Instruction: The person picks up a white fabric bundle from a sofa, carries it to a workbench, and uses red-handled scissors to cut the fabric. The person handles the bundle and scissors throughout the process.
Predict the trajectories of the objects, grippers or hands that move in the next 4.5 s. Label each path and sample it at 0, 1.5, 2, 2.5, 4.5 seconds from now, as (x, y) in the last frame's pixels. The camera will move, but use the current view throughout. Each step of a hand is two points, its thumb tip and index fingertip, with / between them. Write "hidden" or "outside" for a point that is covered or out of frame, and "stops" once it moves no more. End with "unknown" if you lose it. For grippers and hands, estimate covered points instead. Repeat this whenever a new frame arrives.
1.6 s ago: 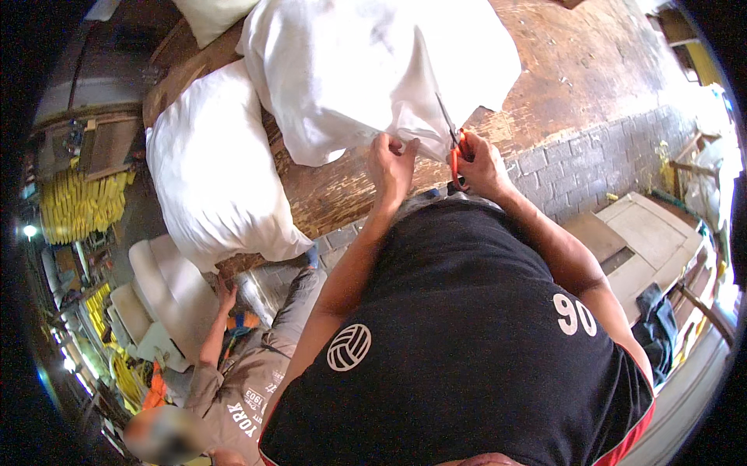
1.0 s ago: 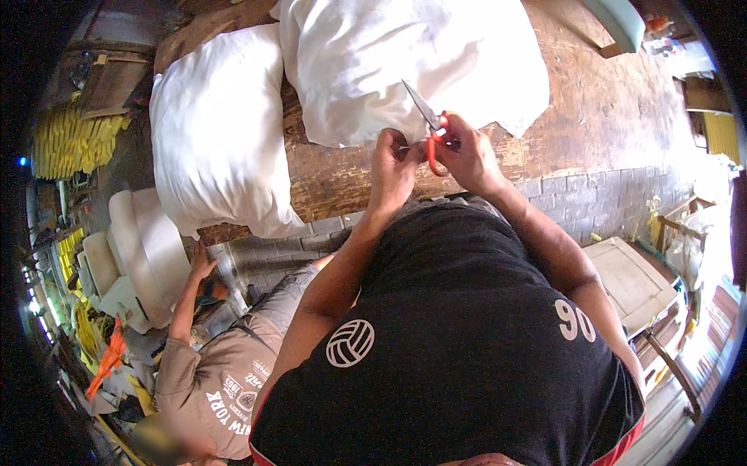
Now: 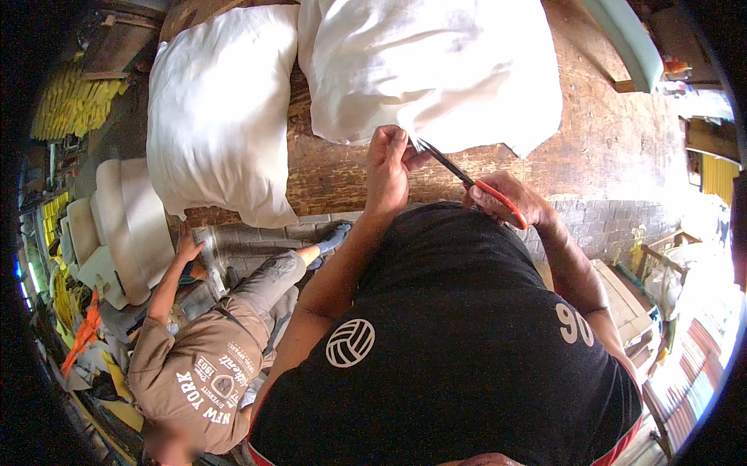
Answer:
red-handled scissors: (475, 185) (473, 175) (454, 104) (460, 87) (475, 180)
left hand: (401, 131)/(406, 134) (405, 135)/(411, 137) (420, 147)/(418, 146) (404, 133)/(407, 130) (422, 153)/(420, 153)
right hand: (473, 192)/(472, 207) (474, 183)/(471, 197) (442, 125)/(447, 114) (447, 101)/(457, 83) (473, 184)/(482, 209)

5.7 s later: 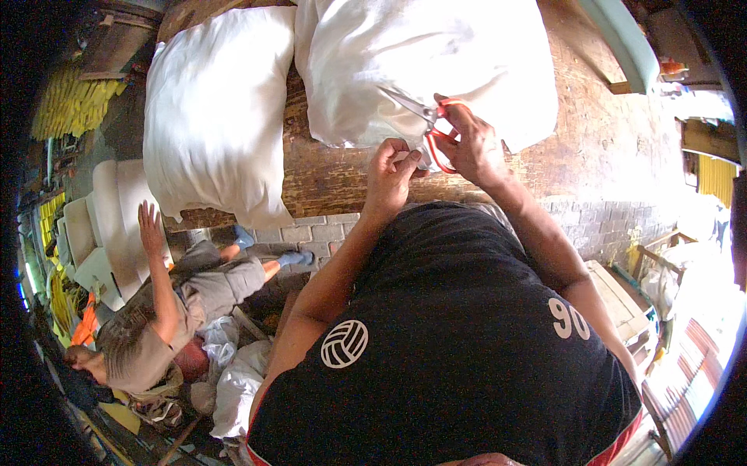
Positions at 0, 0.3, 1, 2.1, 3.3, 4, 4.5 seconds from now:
red-handled scissors: (432, 116) (435, 91) (460, 104) (560, 144) (560, 144) (561, 150) (546, 144)
white fabric bundle: (425, 70) (423, 70) (427, 69) (432, 70) (428, 67) (436, 75) (405, 52)
left hand: (416, 150)/(414, 148) (408, 151)/(406, 149) (404, 130)/(406, 132) (413, 126)/(412, 127) (414, 123)/(410, 124) (391, 145)/(377, 137) (447, 157)/(442, 159)
right hand: (437, 133)/(440, 106) (439, 102)/(443, 87) (452, 118)/(466, 95) (480, 138)/(476, 131) (434, 149)/(435, 135) (549, 158)/(557, 146) (541, 147)/(545, 147)

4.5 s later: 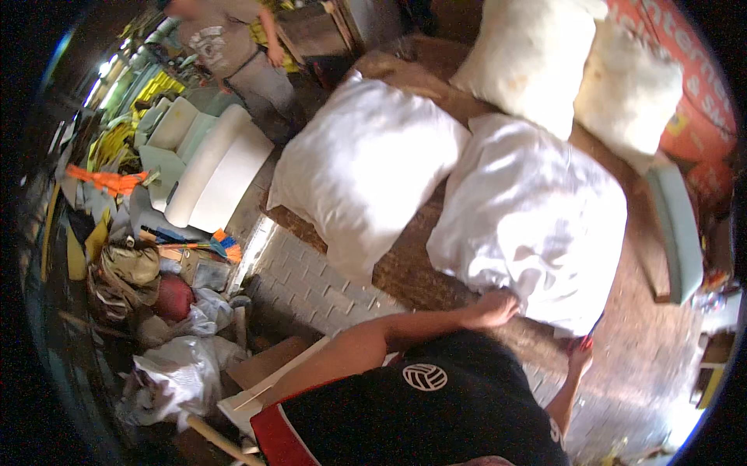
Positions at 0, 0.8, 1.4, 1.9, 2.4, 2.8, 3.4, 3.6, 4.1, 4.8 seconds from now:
red-handled scissors: (587, 339) (575, 329) (609, 294) (564, 346) (552, 351) (550, 354) (549, 357) (548, 357) (547, 355) (575, 356)
white fabric bundle: (531, 219) (539, 223) (545, 211) (566, 239) (570, 245) (570, 247) (569, 250) (568, 250) (566, 249) (563, 246)
left hand: (516, 310)/(511, 310) (546, 323)/(542, 320) (569, 307)/(567, 310) (557, 291)/(558, 296) (559, 296)/(559, 304) (559, 303)/(560, 308) (558, 308)/(559, 312) (558, 309)/(558, 313) (556, 309)/(557, 311) (550, 319)/(549, 322)
right hand: (582, 340)/(585, 342) (576, 323)/(573, 323) (612, 287)/(613, 282) (543, 352)/(544, 345) (556, 349)/(529, 354) (557, 350)/(527, 357) (556, 352)/(531, 359) (556, 351)/(532, 357) (554, 349)/(530, 358) (564, 348)/(556, 346)

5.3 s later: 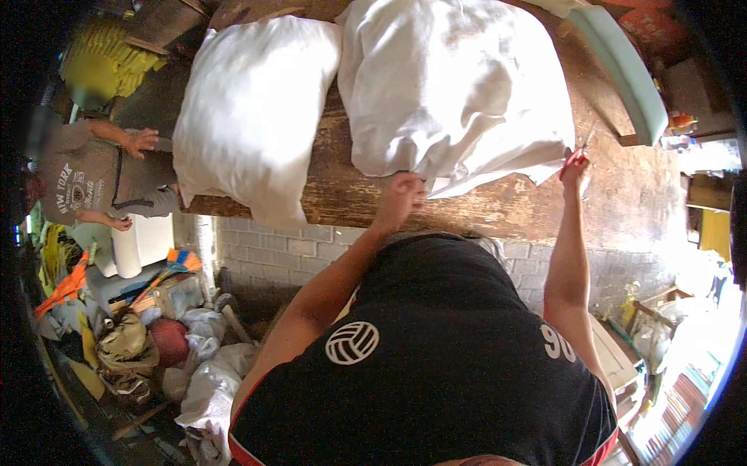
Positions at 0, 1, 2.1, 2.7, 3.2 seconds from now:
red-handled scissors: (575, 157) (528, 159) (488, 163) (622, 227) (633, 228)
white fabric bundle: (453, 93) (418, 96) (455, 92) stops
white fabric bundle: (254, 116) (242, 116) (238, 1) (553, 55) (581, 162)
left hand: (420, 181)/(419, 177) (246, 162)/(244, 176) unknown
right hand: (579, 154)/(573, 152) (526, 157)/(528, 158) (480, 168)/(490, 167) (640, 218)/(630, 200) (637, 226)/(626, 220)

